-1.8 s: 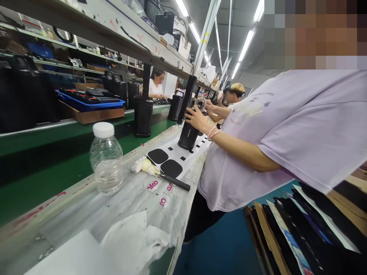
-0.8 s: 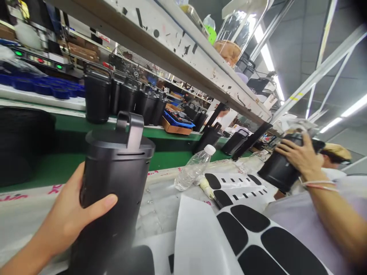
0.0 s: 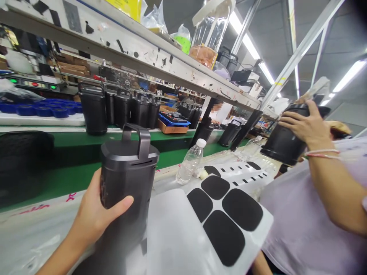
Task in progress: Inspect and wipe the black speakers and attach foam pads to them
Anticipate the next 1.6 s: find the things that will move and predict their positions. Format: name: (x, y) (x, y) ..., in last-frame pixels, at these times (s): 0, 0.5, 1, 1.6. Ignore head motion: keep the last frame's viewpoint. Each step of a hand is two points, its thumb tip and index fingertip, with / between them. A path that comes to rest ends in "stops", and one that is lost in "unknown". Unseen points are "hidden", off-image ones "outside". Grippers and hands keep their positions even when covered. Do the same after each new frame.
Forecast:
black speaker with handle: (126, 202) (121, 195) (123, 197) (117, 190)
white wiping cloth: hidden (246, 175) (186, 246) (171, 179)
left hand: (132, 191)/(116, 170) (127, 182)/(113, 167) (126, 187)/(115, 166) (119, 179)/(110, 168)
right hand: (327, 104)/(313, 102) (245, 178)/(239, 170) (193, 241)/(194, 214) (158, 199)/(145, 180)

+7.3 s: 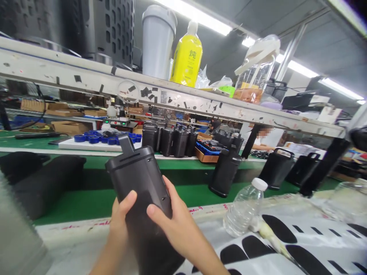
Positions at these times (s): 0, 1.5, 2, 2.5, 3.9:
black speaker with handle: (144, 210) (166, 196) (166, 191) (159, 190) (145, 184)
left hand: (136, 189)/(137, 187) (174, 211)/(144, 183) (160, 210)/(150, 177) (152, 205)/(142, 186) (144, 187)/(139, 188)
right hand: (150, 206)/(162, 177) (167, 240)/(191, 165) (182, 194)/(185, 165) (181, 178)/(179, 170) (146, 220)/(159, 190)

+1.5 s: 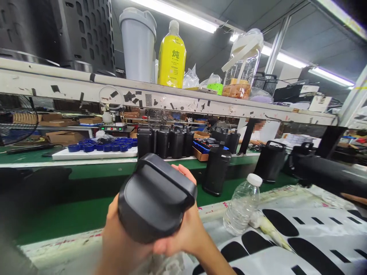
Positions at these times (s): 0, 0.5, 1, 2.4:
black speaker with handle: (156, 202) (160, 196) (154, 195) (141, 190)
left hand: (166, 217)/(136, 189) (156, 216)/(143, 183) (147, 211)/(139, 192) (139, 194)/(135, 194)
right hand: (152, 251)/(180, 167) (173, 198)/(179, 167) (175, 181)/(175, 172) (143, 227)/(156, 195)

